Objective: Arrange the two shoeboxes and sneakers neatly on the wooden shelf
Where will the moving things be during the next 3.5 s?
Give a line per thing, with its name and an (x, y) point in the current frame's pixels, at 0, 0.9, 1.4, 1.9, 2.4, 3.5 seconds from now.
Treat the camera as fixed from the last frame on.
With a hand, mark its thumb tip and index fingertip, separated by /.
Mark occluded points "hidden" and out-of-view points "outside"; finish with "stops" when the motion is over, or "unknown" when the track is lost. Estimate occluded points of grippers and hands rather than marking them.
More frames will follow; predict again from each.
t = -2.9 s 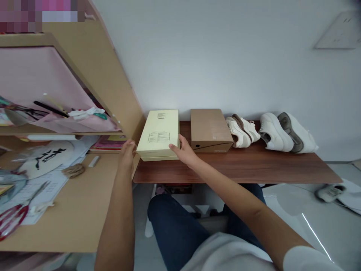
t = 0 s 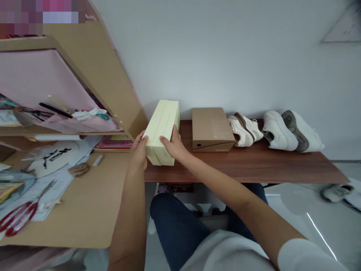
left hand: (147, 135)/(148, 131) (152, 147)/(156, 145) (139, 144)/(140, 139) (142, 144)/(142, 139) (144, 145)/(144, 141) unknown
right hand: (159, 136)/(174, 124) (177, 138)/(178, 129) (167, 144)/(170, 132) (170, 149)/(171, 140) (172, 150)/(171, 142) (183, 136)/(186, 124)

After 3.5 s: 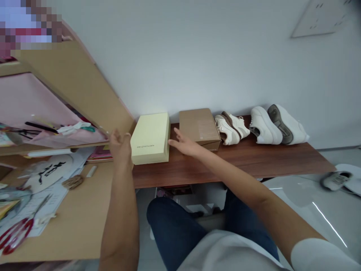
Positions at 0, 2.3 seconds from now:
brown cardboard shoebox: (199, 129) (190, 118)
right hand: (167, 142)/(171, 129) (207, 120)/(194, 127)

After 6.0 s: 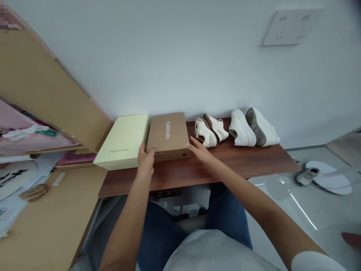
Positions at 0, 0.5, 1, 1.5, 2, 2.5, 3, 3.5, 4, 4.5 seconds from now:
small cream sneaker: (205, 133) (205, 133) (205, 131) (205, 131) (202, 125) (199, 125) (197, 127) (197, 127) (197, 131) (197, 131)
left hand: (155, 146)/(144, 141) (205, 144)/(197, 129) (212, 144)/(204, 137) (210, 143)/(208, 142) (209, 142)/(208, 137) (205, 141)/(204, 136) (204, 142)/(203, 137) (204, 141)/(202, 136) (223, 136)/(223, 128) (247, 144)/(239, 139)
right hand: (186, 144)/(188, 136) (221, 133)/(221, 127) (223, 133)/(223, 127) (221, 141)/(221, 135) (223, 137)/(220, 130) (220, 137)/(216, 133) (216, 138)/(212, 134) (215, 138)/(211, 134) (228, 131)/(225, 127) (270, 137)/(273, 132)

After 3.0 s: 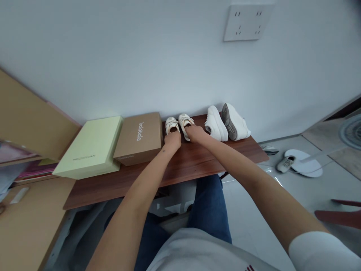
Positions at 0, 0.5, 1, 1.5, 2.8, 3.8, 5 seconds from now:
large white sneaker: (235, 123) (235, 123) (235, 123) (235, 123) (228, 119) (228, 121) (226, 124)
left hand: (178, 141)/(178, 136) (178, 141)/(177, 135) (194, 134)/(194, 126) (220, 140)/(213, 135) (220, 137)/(220, 132) (223, 137)/(222, 131) (112, 212)/(115, 220)
right hand: (190, 136)/(186, 132) (188, 137)/(185, 133) (198, 129)/(197, 125) (241, 132)/(244, 127) (233, 133)/(232, 127) (231, 135)/(230, 129) (175, 201)/(173, 201)

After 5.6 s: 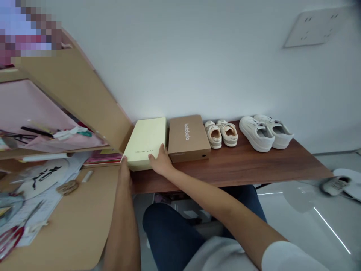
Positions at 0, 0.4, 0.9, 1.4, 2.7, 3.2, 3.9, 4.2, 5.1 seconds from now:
small cream sneaker: (213, 134) (213, 134) (213, 134) (213, 134) hidden (222, 131) stops
small cream sneaker: (227, 132) (227, 132) (227, 132) (227, 132) (236, 133) stops
large white sneaker: (256, 133) (256, 133) (256, 133) (256, 133) (256, 133) (256, 133) (256, 133) (263, 132) (269, 134)
large white sneaker: (276, 131) (276, 131) (276, 131) (276, 131) (276, 131) (276, 131) (276, 131) (284, 127) (287, 129)
right hand: (147, 156)/(162, 146) (160, 172)/(159, 173) (210, 145)/(208, 143) (204, 165)/(197, 159) (247, 143)/(248, 137) (265, 137)/(263, 131) (306, 137)/(297, 142) (302, 127)/(297, 131) (204, 163)/(200, 151)

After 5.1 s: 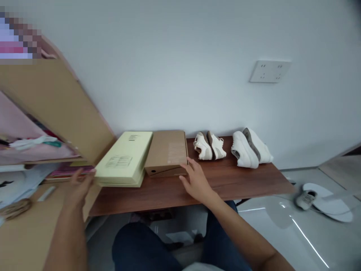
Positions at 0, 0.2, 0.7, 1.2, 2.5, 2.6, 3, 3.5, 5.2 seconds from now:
pale yellow shoebox: (125, 158) (125, 157) (129, 157) (133, 158) (132, 157) (133, 157) (135, 156) (135, 156) (126, 154)
brown cardboard shoebox: (168, 152) (167, 151) (177, 149) (171, 155) stops
left hand: (96, 170)/(86, 170) (104, 171)/(106, 170) unknown
right hand: (181, 178)/(179, 166) (162, 171)/(163, 154) (173, 170)/(175, 153) (167, 166)/(170, 152) (130, 163)/(151, 150) (132, 163)/(153, 151) (136, 163)/(155, 153) (138, 164)/(149, 156) (127, 157)/(139, 144)

